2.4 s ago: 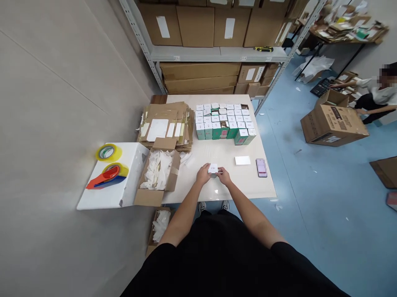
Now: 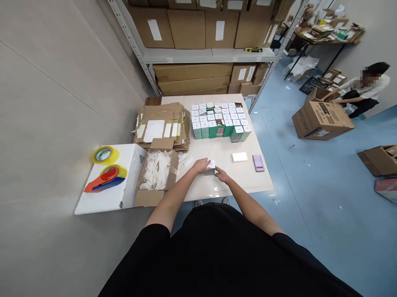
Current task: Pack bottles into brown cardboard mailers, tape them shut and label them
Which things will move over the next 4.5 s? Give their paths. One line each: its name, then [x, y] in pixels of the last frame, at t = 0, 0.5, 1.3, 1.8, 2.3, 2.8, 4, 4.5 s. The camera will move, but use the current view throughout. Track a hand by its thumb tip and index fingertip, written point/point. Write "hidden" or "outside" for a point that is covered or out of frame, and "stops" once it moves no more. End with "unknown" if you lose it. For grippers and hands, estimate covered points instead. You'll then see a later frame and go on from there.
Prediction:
pink bottle with silver lid: hidden hidden hidden [209, 166] [209, 166] [208, 163] [209, 147] [212, 149]
left hand: [211, 169]/[211, 164] [207, 156]/[203, 153] [206, 165]/[207, 160] [204, 165]/[207, 161] [208, 174]/[207, 161] [208, 173]/[209, 164] [217, 149]/[206, 142] [219, 151]/[210, 144]
right hand: [215, 175]/[212, 165] [212, 174]/[210, 166] [209, 169]/[213, 166] [216, 166]/[214, 168] [208, 170]/[211, 164] [207, 168]/[210, 161] [207, 133]/[216, 130] [206, 133]/[215, 129]

